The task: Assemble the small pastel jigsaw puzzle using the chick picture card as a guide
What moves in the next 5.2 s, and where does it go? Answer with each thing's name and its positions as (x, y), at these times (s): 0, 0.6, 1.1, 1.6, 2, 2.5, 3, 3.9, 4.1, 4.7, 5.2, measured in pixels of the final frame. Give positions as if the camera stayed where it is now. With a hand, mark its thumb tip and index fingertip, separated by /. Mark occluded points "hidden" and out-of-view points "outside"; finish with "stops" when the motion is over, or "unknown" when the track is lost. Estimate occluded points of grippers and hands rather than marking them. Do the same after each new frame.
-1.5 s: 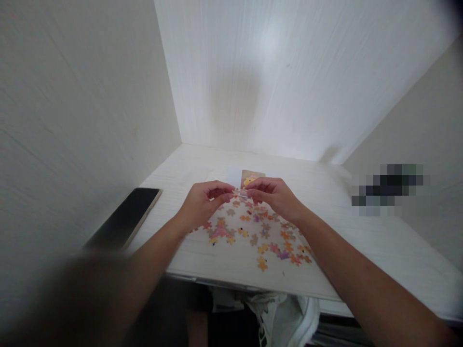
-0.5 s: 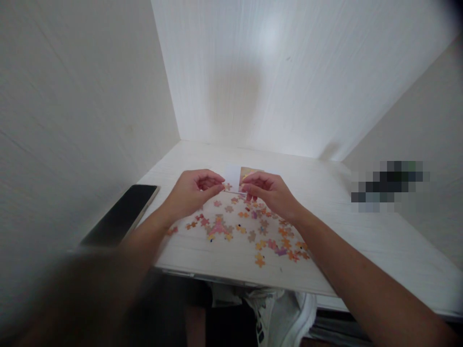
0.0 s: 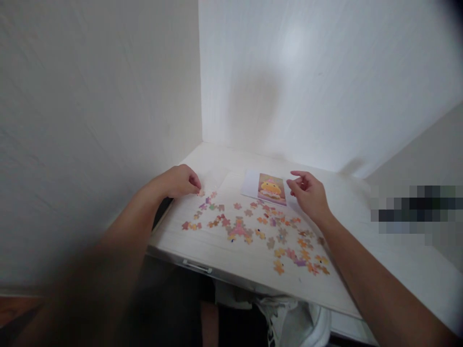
peach-pink puzzle piece: (201, 192) hidden hidden hidden hidden hidden hidden hidden hidden (214, 195) (214, 195)
pink puzzle piece: hidden hidden (238, 201) (243, 197) (242, 194) (243, 195) (242, 194) (242, 195) (240, 191) (213, 230) (210, 237)
left hand: (200, 191)/(199, 192) (231, 200)/(228, 198) (240, 208)/(243, 207) (244, 200)/(250, 194) (245, 198)/(247, 190) (245, 198)/(247, 191) (243, 197)/(245, 192) (243, 199)/(246, 193) (243, 195)/(245, 191) (218, 228)/(219, 231) (207, 241)/(212, 249)

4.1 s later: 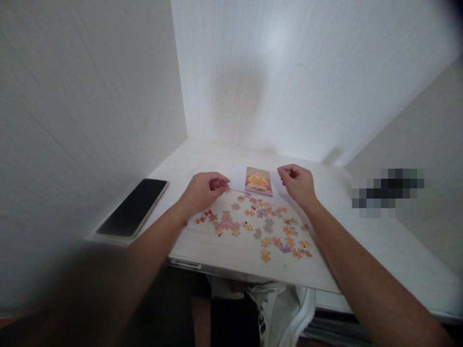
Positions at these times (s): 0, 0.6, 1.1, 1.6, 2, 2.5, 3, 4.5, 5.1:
orange-brown puzzle piece: hidden hidden hidden hidden hidden hidden (220, 203) (203, 242) (199, 245)
pink puzzle piece: (226, 186) (198, 227) (196, 235) (199, 238) (197, 239) (197, 239) (197, 239) (194, 243) (195, 243)
orange-brown puzzle piece: hidden hidden (201, 218) (201, 218) (201, 218) (202, 216) (199, 217) (196, 244) (196, 245)
left hand: (228, 190)/(230, 185) (202, 224)/(204, 228) (192, 239)/(198, 246) (193, 239)/(202, 242) (197, 223)/(199, 222) (196, 216)/(203, 214) (202, 218)/(202, 217) (183, 258)/(192, 251) (187, 272)/(195, 244)
right hand: (279, 171)/(277, 172) (276, 172)/(274, 174) (275, 173)/(275, 175) (275, 173)/(274, 175) (274, 173)/(274, 175) (277, 172)/(275, 174) (222, 208)/(222, 201) (205, 242)/(205, 246) (204, 250)/(200, 252)

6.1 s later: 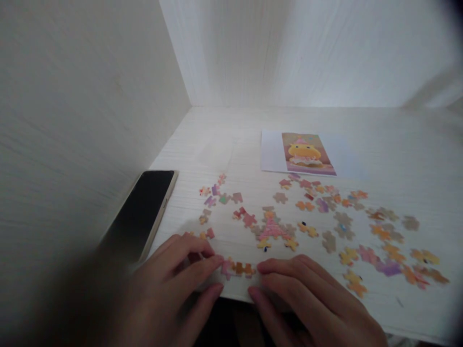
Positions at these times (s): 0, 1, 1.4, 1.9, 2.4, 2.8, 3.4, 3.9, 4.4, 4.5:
orange-brown puzzle piece: (250, 270) (248, 267) (247, 264) (246, 265) (247, 264) (245, 265) (247, 268) (255, 273) (273, 276) (273, 276)
orange-brown puzzle piece: (239, 268) (240, 268) (240, 264) (238, 266) (239, 267) (238, 265) (239, 267) (248, 272) (262, 276) (262, 276)
left hand: (215, 278)/(227, 270) (233, 274)/(235, 269) (233, 280)/(236, 272) (225, 285)/(231, 260) (221, 306)/(237, 278) (218, 304)/(236, 274) (224, 310)/(234, 274) (222, 304)/(228, 270) (222, 307)/(230, 275) (220, 307)/(230, 276)
right hand: (265, 286)/(255, 291) (260, 281)/(257, 292) (259, 281)/(258, 292) (259, 284)/(254, 287) (253, 285)/(252, 272) (254, 284)/(252, 277) (254, 283)/(255, 277) (267, 290)/(263, 286) (342, 230)/(322, 219) (340, 191)/(322, 187)

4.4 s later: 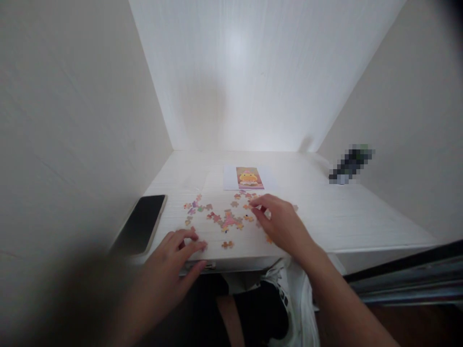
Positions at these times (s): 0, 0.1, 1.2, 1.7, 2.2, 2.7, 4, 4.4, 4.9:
yellow and pink puzzle piece: (237, 197) (237, 197) (237, 197) (237, 196) (235, 197) (231, 197) (232, 214) (234, 195) (234, 205)
right hand: (254, 210)/(248, 208) (257, 195)/(251, 194) (257, 193)/(254, 192) (242, 196)/(238, 199) (238, 197)/(236, 196) (234, 196)/(229, 194) (237, 211)/(237, 210) (235, 197)/(236, 198) (240, 210)/(237, 208)

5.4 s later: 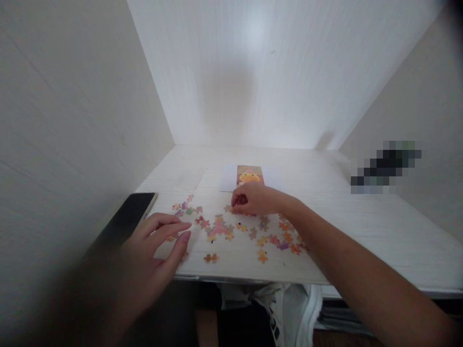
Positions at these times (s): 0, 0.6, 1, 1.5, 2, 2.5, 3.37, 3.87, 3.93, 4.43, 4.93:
salmon-pink puzzle piece: hidden hidden hidden hidden hidden hidden (276, 203) (276, 203) (275, 201) (281, 203) (252, 200)
left hand: (187, 235)/(191, 229) (179, 236)/(184, 229) (186, 244)/(192, 237) (191, 249)/(197, 243) (205, 267)/(215, 270) (176, 248)/(179, 238) (194, 255)/(199, 244) (249, 336)/(260, 338) outside outside (272, 337)/(269, 332)
right hand: (235, 211)/(235, 209) (255, 173)/(256, 175) (261, 167)/(262, 168) (265, 163)/(267, 164) (276, 150)/(281, 162) (279, 150)/(282, 162) (301, 141)/(294, 155) (271, 191)/(270, 189) (276, 200)/(274, 196) (287, 213)/(284, 203) (251, 202)/(256, 199)

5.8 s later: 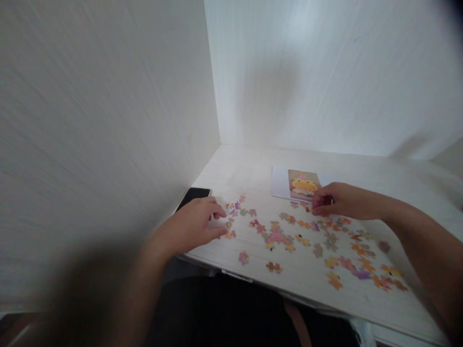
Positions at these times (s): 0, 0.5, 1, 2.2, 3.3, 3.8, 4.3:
salmon-pink puzzle piece: (314, 209) (313, 208) (314, 181) (326, 164) (294, 194) (289, 211) (291, 208)
mauve-pink puzzle piece: (232, 213) (231, 214) (234, 213) (253, 198) (274, 207) (272, 215) (276, 210)
left hand: (227, 227)/(226, 222) (234, 222)/(240, 226) (241, 221)/(246, 222) (264, 204)/(260, 199) (289, 218)/(286, 202) (296, 223)/(292, 216) (291, 220)/(294, 215)
right hand: (313, 214)/(320, 216) (314, 213)/(318, 214) (314, 184)/(316, 186) (327, 164)/(326, 168) (304, 198)/(294, 200) (301, 221)/(292, 216) (297, 213)/(294, 217)

